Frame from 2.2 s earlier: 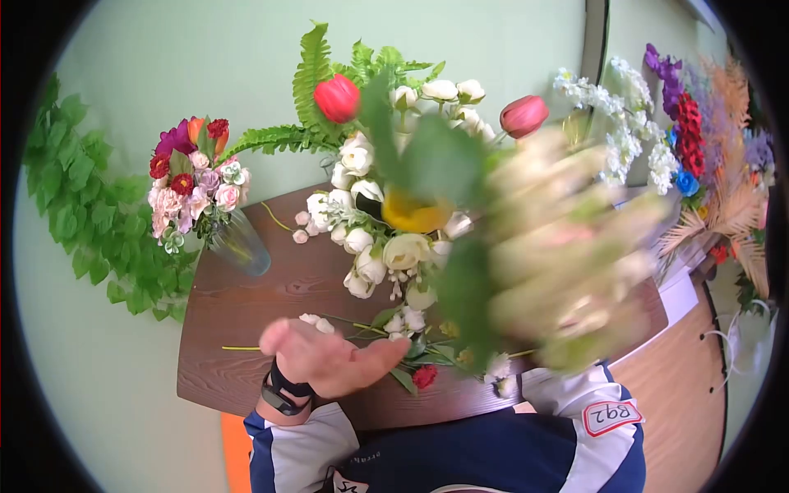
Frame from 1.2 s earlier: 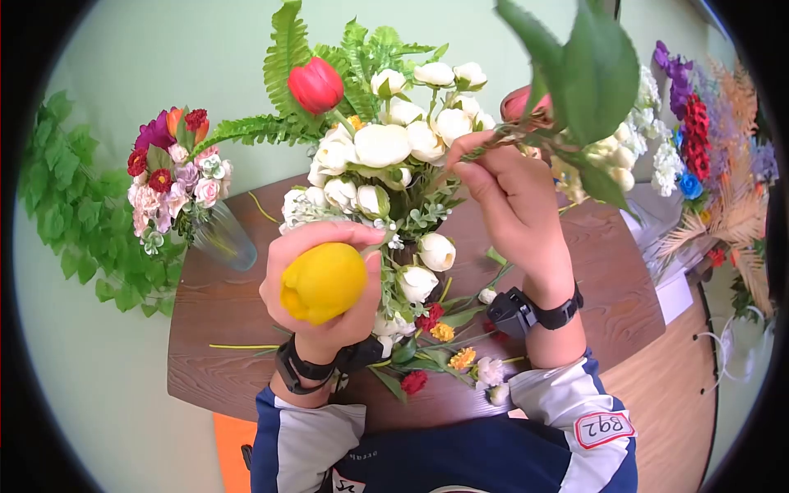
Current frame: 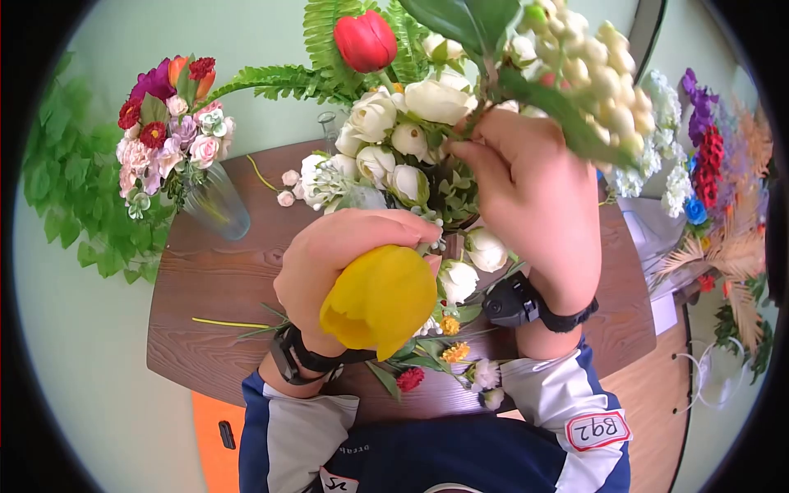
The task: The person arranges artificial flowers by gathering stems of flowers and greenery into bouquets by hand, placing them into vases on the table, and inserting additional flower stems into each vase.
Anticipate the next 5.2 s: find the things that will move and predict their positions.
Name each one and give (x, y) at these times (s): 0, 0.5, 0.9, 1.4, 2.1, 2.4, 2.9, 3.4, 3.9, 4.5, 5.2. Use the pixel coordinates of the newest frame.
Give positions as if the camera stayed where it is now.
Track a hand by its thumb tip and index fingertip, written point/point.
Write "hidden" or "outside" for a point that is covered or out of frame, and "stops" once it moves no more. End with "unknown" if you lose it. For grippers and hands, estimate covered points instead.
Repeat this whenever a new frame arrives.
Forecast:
cream berry branch with broad leaves: (573, 80) (630, 72) (699, 72) (563, 159) (474, 128) (488, 129) (470, 142) (476, 154) (436, 116) (457, 152) (457, 152)
yellow tulip: (380, 301) (359, 286) (351, 281) (350, 284) (355, 278) (362, 287) (397, 297) (397, 236) (411, 259) (361, 185) (345, 170)
left hand: (420, 259)/(395, 232) (411, 250)/(378, 213) (405, 245)/(368, 208) (412, 245)/(368, 206) (414, 244)/(380, 209) (422, 249)/(394, 214) (426, 254)/(414, 222) (406, 238)/(396, 206) (429, 261)/(399, 199) (387, 230)/(376, 170) (347, 203)/(339, 170)
right hand: (474, 141)/(490, 145) (511, 102)/(525, 111) (580, 90)/(566, 83) (542, 214)/(542, 158) (508, 218)/(510, 173) (507, 224)/(485, 183) (507, 229)/(471, 191) (548, 242)/(562, 181) (470, 163)/(443, 131) (509, 251)/(520, 197) (452, 330)/(428, 327)

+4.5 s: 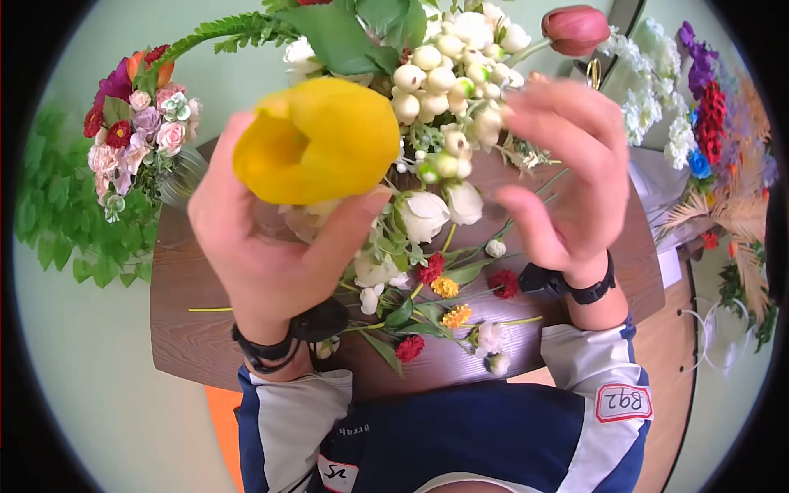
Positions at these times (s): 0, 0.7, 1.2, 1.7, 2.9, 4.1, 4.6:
yellow tulip: (317, 141) (306, 131) (296, 124) (309, 138) stops
three-bloom cream and blush rose spray: hidden hidden hidden (489, 206) (600, 149) (513, 281) (513, 281)
yellow carnation stem: (457, 317) hidden hidden (555, 244) hidden (656, 137) (547, 172)
yellow carnation stem: (445, 286) hidden hidden (500, 258) hidden (504, 262) (504, 262)
left hand: (348, 188)/(321, 117) (298, 162)/(280, 126) (291, 165)/(304, 151) (387, 300)/(395, 302) (512, 253)/(509, 246) (487, 206)/(493, 202) (461, 230)/(468, 213)
right hand: (502, 202)/(511, 132) (450, 294)/(423, 292) (459, 252)/(460, 245) (538, 175)/(542, 164) (632, 103)/(640, 98) (701, 128)/(661, 120) (540, 253)/(529, 253)

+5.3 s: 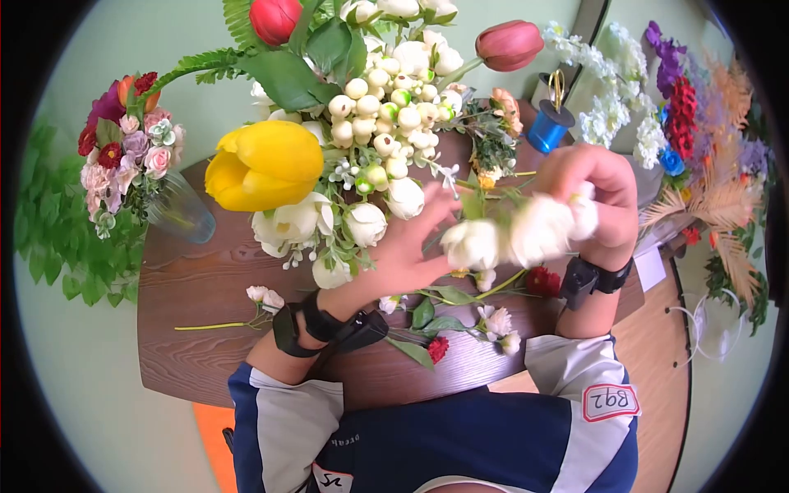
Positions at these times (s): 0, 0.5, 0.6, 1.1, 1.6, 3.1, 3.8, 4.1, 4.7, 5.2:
three-bloom cream and blush rose spray: (524, 230) (599, 290) (598, 283) (636, 226) (723, 218) (430, 167) (466, 103) (405, 177) (428, 138) (451, 103)
left hand: (468, 252)/(464, 214) (483, 308)/(456, 278) (487, 309)/(455, 277) (482, 298)/(448, 229) (401, 203)/(414, 172) (304, 156)/(300, 143) (311, 161)/(311, 146) (315, 163)/(317, 150) (329, 171)/(330, 161) (350, 183)/(357, 170)
right hand: (577, 211)/(551, 198) (598, 268)/(549, 228) (543, 299)/(481, 231) (477, 230)/(458, 210) (619, 163)/(586, 157) (378, 174)/(366, 153) (372, 146)/(380, 141) (361, 188)/(365, 165) (379, 129)/(394, 113) (388, 103)/(418, 61)

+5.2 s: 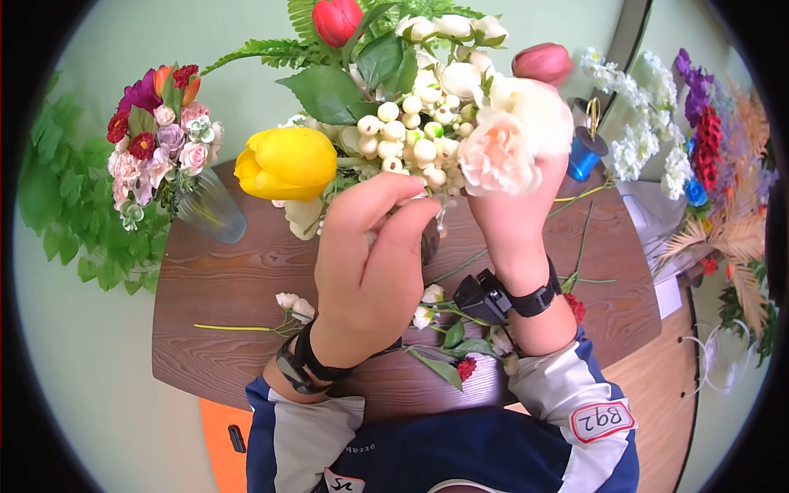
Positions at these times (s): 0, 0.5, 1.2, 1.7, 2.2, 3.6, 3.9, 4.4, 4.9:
three-bloom cream and blush rose spray: (515, 138) (455, 149) (483, 158) (459, 170) (440, 194) (452, 192) stops
peach flower with dark green stem and leaf: (424, 317) (424, 317) (424, 317) (424, 317) (424, 317) (427, 262) (578, 222) (617, 254) (694, 290)
yellow carnation stem: (490, 284) (490, 284) (490, 284) (490, 284) (490, 284) hidden (493, 266) stops
small blush flower sprig with yellow-green stem: (433, 295) (433, 295) (433, 295) (433, 295) (433, 295) (431, 247) (417, 269) (389, 323) (389, 323)
left hand: (418, 210)/(432, 200) (401, 202)/(409, 189) (172, 206)/(194, 184) (285, 167)/(310, 156) (274, 174)/(303, 157) (280, 477)/(274, 390) (483, 362)/(486, 335) (506, 289)/(511, 266) (453, 323)/(461, 312)
right hand: (459, 133)/(490, 93) (425, 175)/(443, 130) (433, 160)/(447, 133) (424, 174)/(425, 152) (436, 200)/(437, 178) (457, 276)/(464, 257) (488, 254)/(493, 244) (522, 283)/(524, 269) (602, 240)/(638, 179)

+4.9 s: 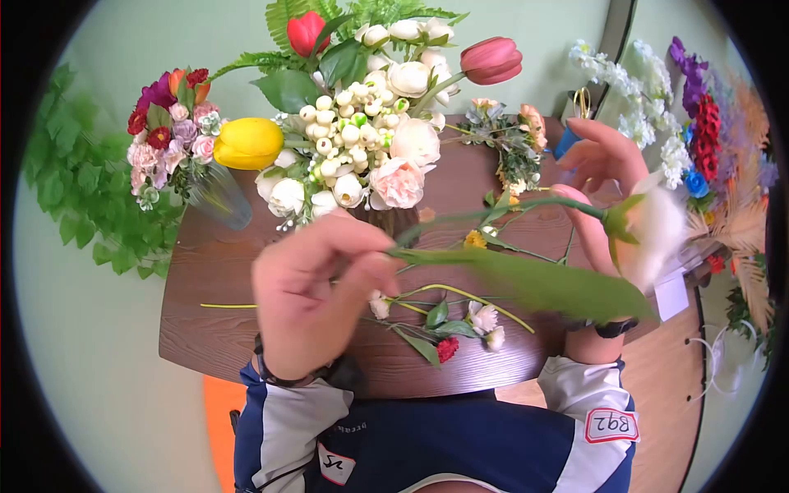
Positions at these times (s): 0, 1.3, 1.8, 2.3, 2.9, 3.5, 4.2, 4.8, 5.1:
peach flower with dark green stem and leaf: (644, 232) (50, 339) (51, 269) (39, 283) (40, 284) (249, 40) (302, 163) (311, 180) (301, 225)
left hand: (389, 261)/(393, 249) (185, 225)/(169, 217) (153, 226)/(169, 211) (148, 210)/(158, 196) (192, 186)/(197, 185) (286, 86)/(272, 106) (340, 166)/(329, 162) (272, 222)/(216, 149) (295, 197)/(276, 180)
right hand: (552, 199)/(578, 135) (422, 168)/(334, 164) (421, 172)/(330, 155) (408, 178)/(334, 161) (393, 180)/(326, 161) (363, 173)/(320, 121) (340, 179)/(343, 141) (343, 176)/(336, 167) (355, 189)/(343, 171)

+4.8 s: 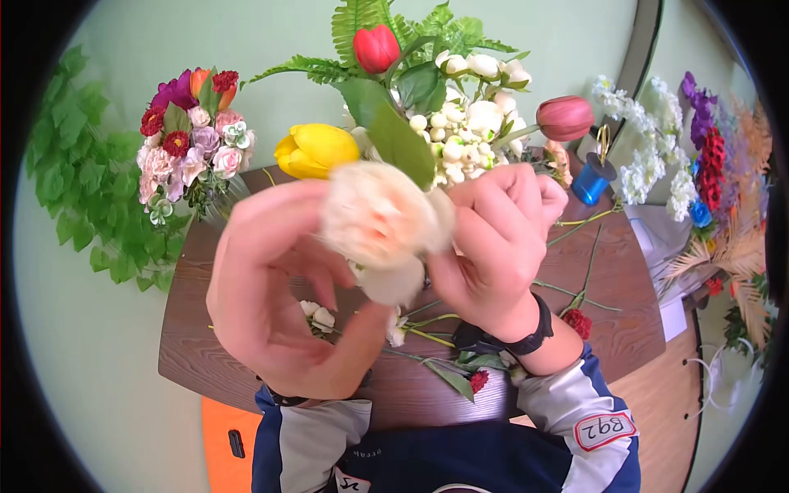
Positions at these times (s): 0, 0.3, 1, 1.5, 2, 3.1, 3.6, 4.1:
peach flower with dark green stem and leaf: (382, 219) (365, 266) (400, 236) (379, 214) (410, 178) (340, 202) stops
yellow carnation stem: hidden hidden (544, 238) (544, 238) (544, 238) (544, 238) (543, 223) (552, 294)
brown ribbed glass vase with bouquet: (432, 261) (432, 261) (432, 261) (432, 261) (432, 261) (430, 232) (437, 255) (435, 255)
left hand: (372, 278)/(305, 181) (387, 245)/(379, 228) (419, 234)/(420, 215) (414, 239)/(408, 228) (398, 230)/(390, 210) (442, 217)/(420, 159) (447, 250)/(442, 201) (439, 252)/(436, 195)
right hand: (428, 222)/(429, 214) (431, 233)/(427, 216) (432, 217)/(442, 218) (436, 211)/(432, 201) (447, 174)/(447, 173) (549, 255)/(548, 231) (555, 238)/(555, 232) (580, 224)/(579, 218)

